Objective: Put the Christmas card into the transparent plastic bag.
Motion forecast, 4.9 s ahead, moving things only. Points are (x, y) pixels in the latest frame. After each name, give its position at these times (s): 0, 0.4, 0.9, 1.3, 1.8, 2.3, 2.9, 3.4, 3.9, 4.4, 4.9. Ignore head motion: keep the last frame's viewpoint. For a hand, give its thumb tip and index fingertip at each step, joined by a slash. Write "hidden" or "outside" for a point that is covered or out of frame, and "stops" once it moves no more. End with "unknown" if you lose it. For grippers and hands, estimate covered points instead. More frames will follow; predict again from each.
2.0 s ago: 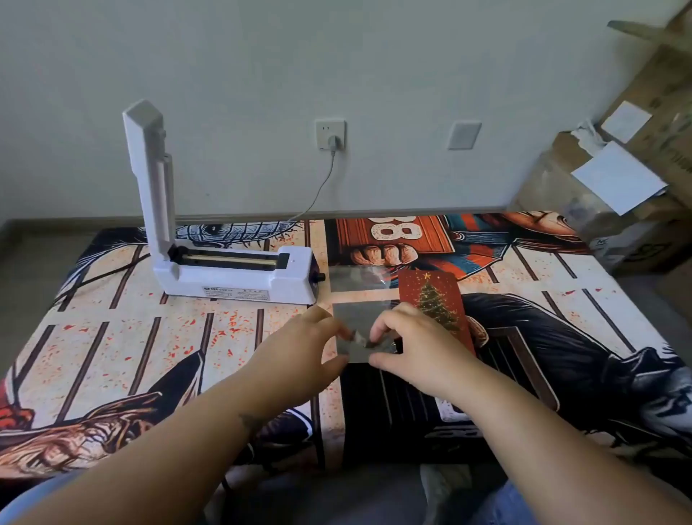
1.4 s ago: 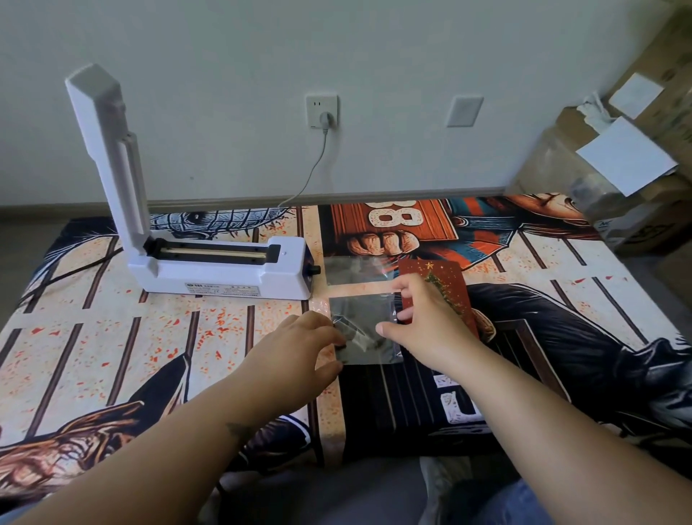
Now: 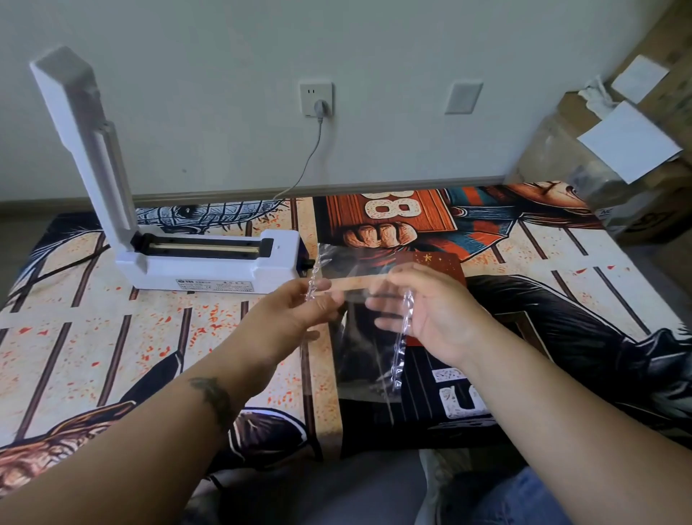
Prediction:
red Christmas card: (435, 268) (435, 268) (429, 293) (415, 301) (412, 264) (449, 153) (419, 160) (403, 170) (394, 183) (386, 191) (375, 213)
transparent plastic bag: (360, 327) (344, 325) (343, 327) (340, 327) (335, 322) (348, 318) (358, 320) (358, 314) (354, 312) (349, 316) (349, 321)
left hand: (344, 295)/(336, 285) (318, 278)/(337, 287) (316, 275)/(335, 287) (317, 276)/(330, 289) (315, 267)/(321, 283) (338, 268)/(342, 281) (352, 280)/(357, 280) (349, 278)/(355, 275) (338, 265)/(348, 262) (327, 257)/(341, 262) (330, 264)/(342, 271)
right hand: (385, 278)/(388, 279) (396, 261)/(392, 274) (410, 303)/(432, 268) (410, 308)/(443, 250) (426, 258)/(424, 251) (445, 193)/(460, 173) (422, 201)/(429, 176) (413, 208)/(416, 183) (412, 210)/(412, 189) (407, 214)/(408, 191) (397, 225)/(395, 204)

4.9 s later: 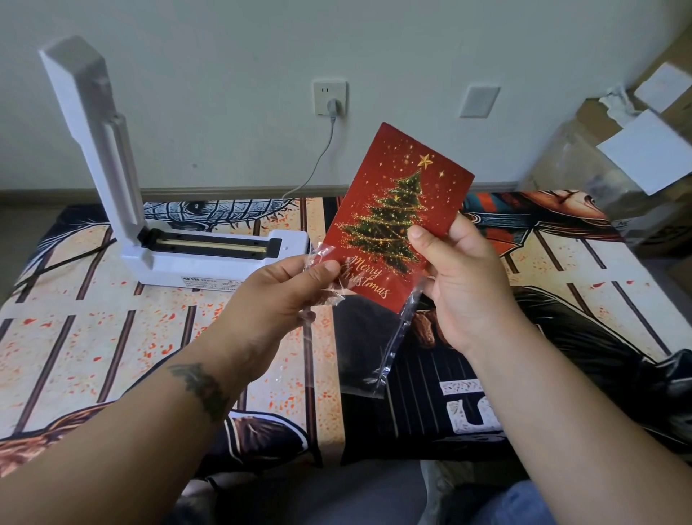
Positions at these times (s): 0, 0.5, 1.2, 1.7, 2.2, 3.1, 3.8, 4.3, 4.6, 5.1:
red Christmas card: (394, 220) (385, 241) (368, 278) (358, 292) (346, 305) (337, 334) (334, 346) (333, 343) (333, 337) (304, 344)
transparent plastic bag: (357, 328) (346, 344) (346, 350) (342, 352) (341, 349) (337, 343) (336, 343) (334, 341) (335, 333) (305, 341)
left hand: (340, 268)/(351, 277) (342, 288)/(346, 286) (338, 290)/(343, 287) (340, 290)/(346, 285) (337, 281)/(343, 280) (330, 272)/(337, 270) (329, 269)/(335, 272) (314, 254)/(333, 268) (299, 250)/(318, 266) (261, 258)/(288, 284)
right hand: (411, 230)/(409, 209) (427, 222)/(448, 187) (405, 243)/(407, 213) (401, 248)/(395, 223) (366, 268)/(378, 234) (362, 281)/(368, 260) (362, 282)/(366, 273) (369, 273)/(365, 264) (381, 261)/(378, 241) (351, 265)/(353, 240)

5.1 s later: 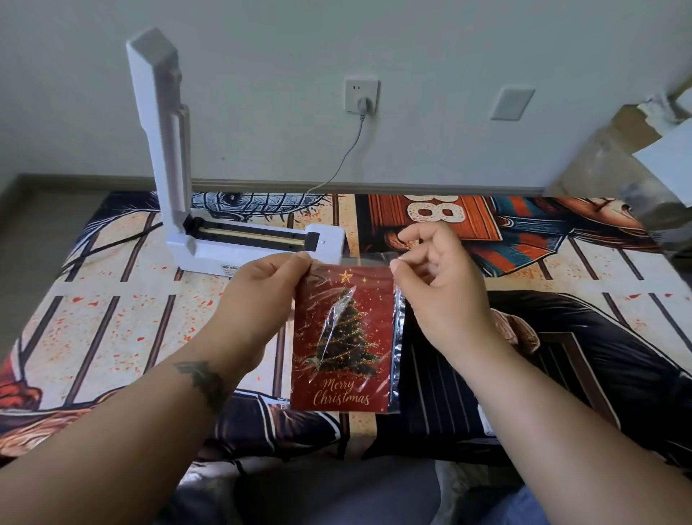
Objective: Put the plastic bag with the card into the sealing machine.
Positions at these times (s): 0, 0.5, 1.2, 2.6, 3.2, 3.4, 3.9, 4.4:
red Christmas card: (344, 337) (288, 337) (238, 322) (244, 277) (236, 280) (234, 284) (233, 291) (236, 293)
transparent plastic bag: (345, 333) (289, 335) (239, 319) (245, 275) (238, 278) (236, 282) (235, 288) (238, 290)
left hand: (305, 250)/(331, 277) (246, 247)/(272, 265) (201, 240)/(224, 256) (214, 270)/(222, 281) (208, 252)/(217, 276) (214, 259)/(219, 284) (212, 268)/(214, 286) (210, 270)/(212, 288)
right hand: (392, 262)/(398, 237) (344, 260)/(348, 236) (264, 311)/(269, 305) (263, 291)/(258, 283) (256, 293)/(254, 296) (253, 298)/(250, 295) (253, 304)/(252, 304) (284, 167)/(283, 195)

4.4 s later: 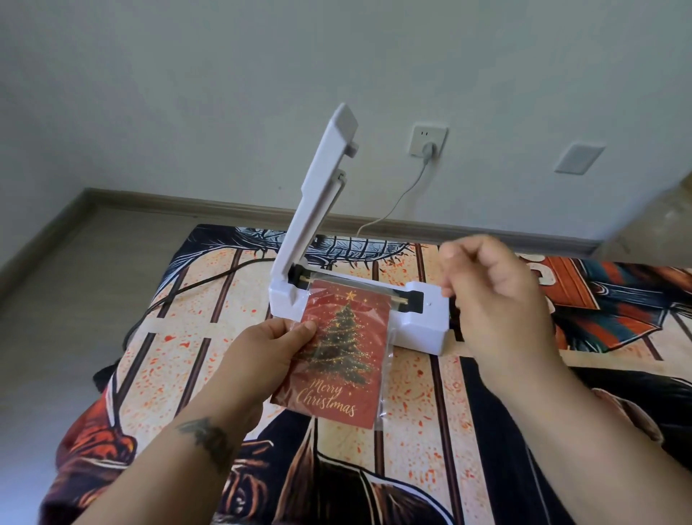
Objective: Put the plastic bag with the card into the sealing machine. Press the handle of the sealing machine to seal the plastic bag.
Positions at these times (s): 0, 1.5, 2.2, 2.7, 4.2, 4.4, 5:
white sealing machine handle: (318, 189) (362, 243) (355, 269) (355, 273) stops
right hand: (446, 243)/(441, 271) (408, 190)/(422, 211) (413, 245)/(421, 256) (415, 255)/(419, 266) (418, 271)/(416, 282) stops

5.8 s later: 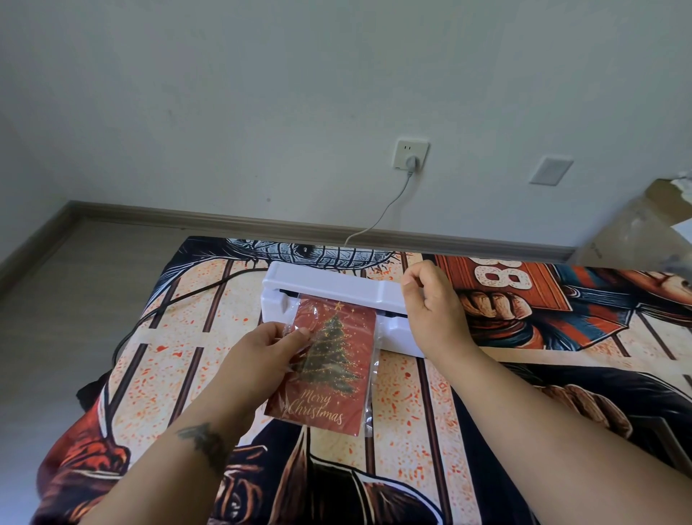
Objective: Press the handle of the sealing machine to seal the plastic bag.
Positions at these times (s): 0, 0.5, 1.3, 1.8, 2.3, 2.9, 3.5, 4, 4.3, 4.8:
right hand: (407, 280)/(404, 288) (408, 280)/(403, 288) (407, 279)/(404, 287) (407, 279)/(404, 287) (408, 279)/(405, 288) (407, 281)/(405, 289) (402, 279)/(402, 286) (404, 285)/(403, 287) (408, 294)/(406, 282) (415, 304)/(415, 272)

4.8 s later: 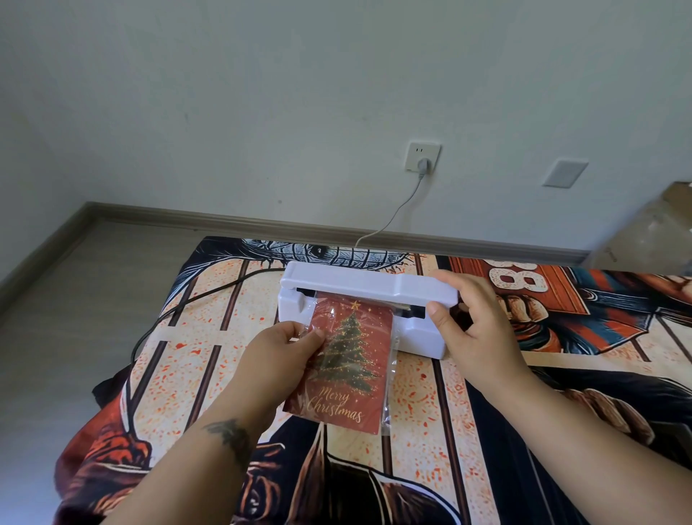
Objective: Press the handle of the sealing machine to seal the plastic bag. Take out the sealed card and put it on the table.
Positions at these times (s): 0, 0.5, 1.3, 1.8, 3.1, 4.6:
white sealing machine handle: (368, 283) (369, 277) (368, 254) (362, 242) (333, 213) (334, 211)
right hand: (432, 305)/(432, 273) (437, 293)/(457, 269) (444, 262)/(450, 220) (427, 256)/(436, 199) (382, 208)/(367, 142) (383, 312)/(393, 344)

